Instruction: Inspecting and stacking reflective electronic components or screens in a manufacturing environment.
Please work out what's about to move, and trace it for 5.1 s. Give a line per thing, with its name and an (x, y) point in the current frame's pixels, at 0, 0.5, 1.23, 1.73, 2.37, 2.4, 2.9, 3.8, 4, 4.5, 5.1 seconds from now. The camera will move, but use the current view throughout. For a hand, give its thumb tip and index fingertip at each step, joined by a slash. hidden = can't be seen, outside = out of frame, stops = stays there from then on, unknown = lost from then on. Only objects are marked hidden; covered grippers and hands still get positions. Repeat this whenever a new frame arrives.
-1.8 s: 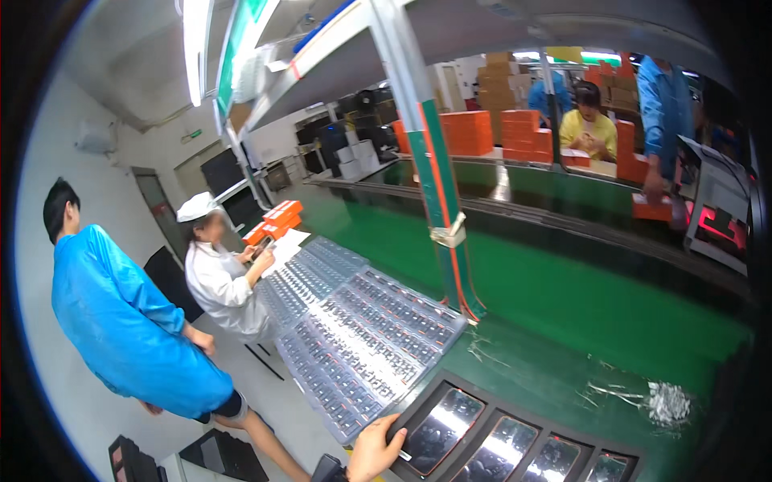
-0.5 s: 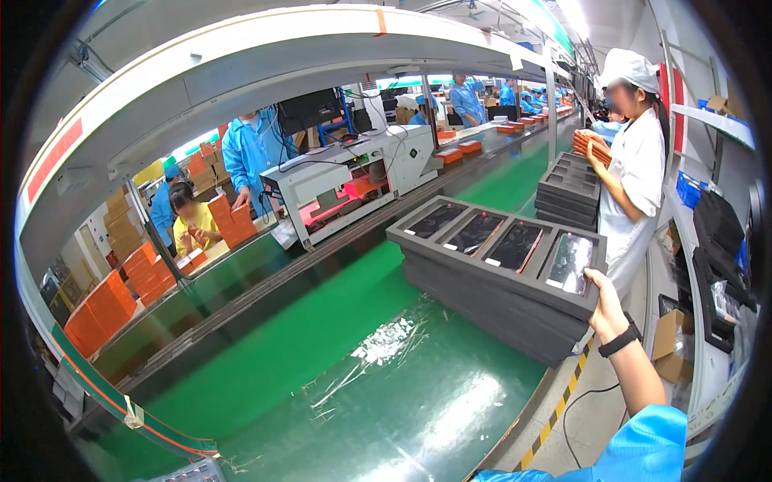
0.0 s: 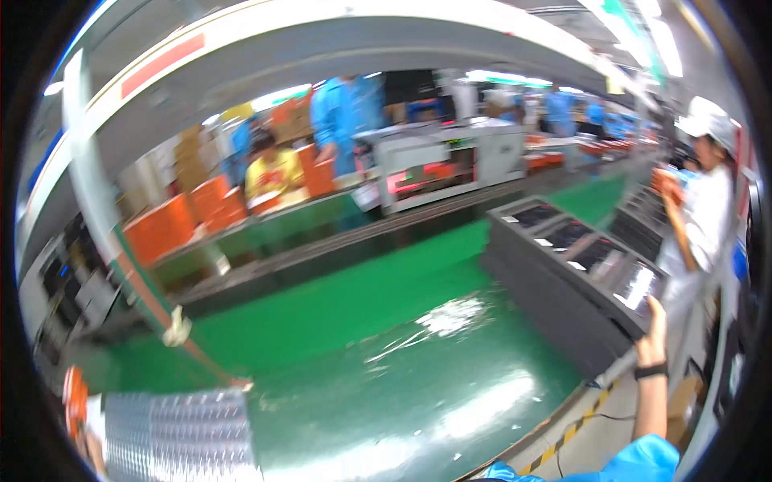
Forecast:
clear plastic tray filled with components: (203, 440) (203, 440) (213, 474) (222, 475) (222, 479) stops

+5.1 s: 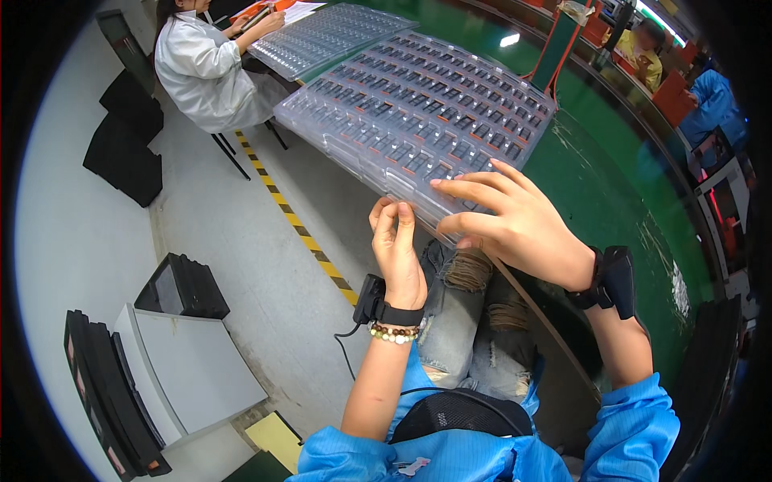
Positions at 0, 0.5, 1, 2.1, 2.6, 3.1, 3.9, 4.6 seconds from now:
clear plastic tray filled with components: (421, 117) (425, 101) (421, 86) (504, 173) (498, 172) (491, 163) (503, 187) (575, 263)
empty clear plastic tray: hidden (395, 163) (405, 148) (233, 280) (236, 11) (339, 28) (360, 47) (408, 91)
left hand: (401, 205)/(410, 204) (403, 189)/(391, 189) (419, 177)/(389, 158) (176, 391)/(172, 371) (167, 161)/(174, 148) (286, 57)/(286, 51) (307, 93)/(305, 92) (327, 148)/(327, 155)
right hand: (467, 243)/(452, 226) (482, 190)/(467, 176) (497, 137)/(454, 120) (554, 303)/(556, 303) (556, 328)/(544, 311) (551, 342)/(541, 320) (556, 357)/(544, 336) (579, 415)/(581, 399)

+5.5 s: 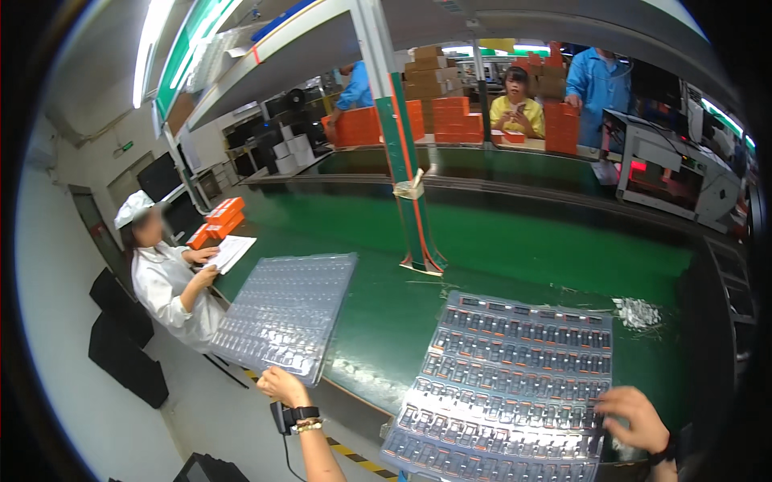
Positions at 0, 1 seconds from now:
empty clear plastic tray: (287, 313) (350, 332)
left hand: (272, 367)/(274, 374) (332, 398)/(310, 385)
right hand: (607, 427)/(601, 416) (570, 381)/(566, 369)

